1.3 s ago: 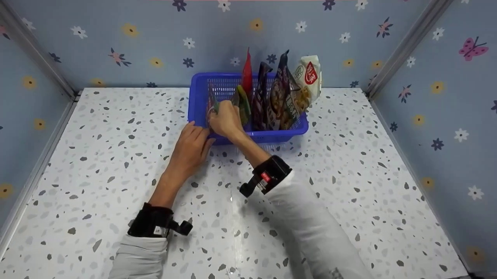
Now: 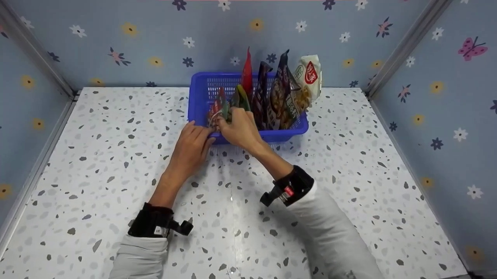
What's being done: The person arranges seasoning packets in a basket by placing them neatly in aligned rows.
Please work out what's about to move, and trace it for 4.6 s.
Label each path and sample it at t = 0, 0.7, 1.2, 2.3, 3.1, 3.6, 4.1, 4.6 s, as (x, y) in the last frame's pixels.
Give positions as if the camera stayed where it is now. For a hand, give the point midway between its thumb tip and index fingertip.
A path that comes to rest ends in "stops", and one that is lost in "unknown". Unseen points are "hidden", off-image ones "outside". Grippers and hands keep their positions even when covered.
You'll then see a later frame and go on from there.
green and orange seasoning packet: (220, 110) (225, 114) (228, 116) (228, 116) (219, 113) (223, 115) stops
yellow-green seasoning packet: (243, 100) (243, 100) (249, 102) (248, 101) (230, 102) (239, 100) stops
right hand: (218, 118) (229, 120) (246, 121) (241, 116) (223, 113) (236, 114) (236, 112) (235, 110)

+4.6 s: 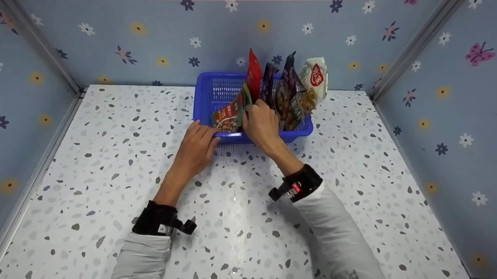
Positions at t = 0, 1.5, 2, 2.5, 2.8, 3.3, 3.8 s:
right hand: (240, 110) (245, 121) (239, 126) (232, 125) (228, 122) (227, 111) unknown

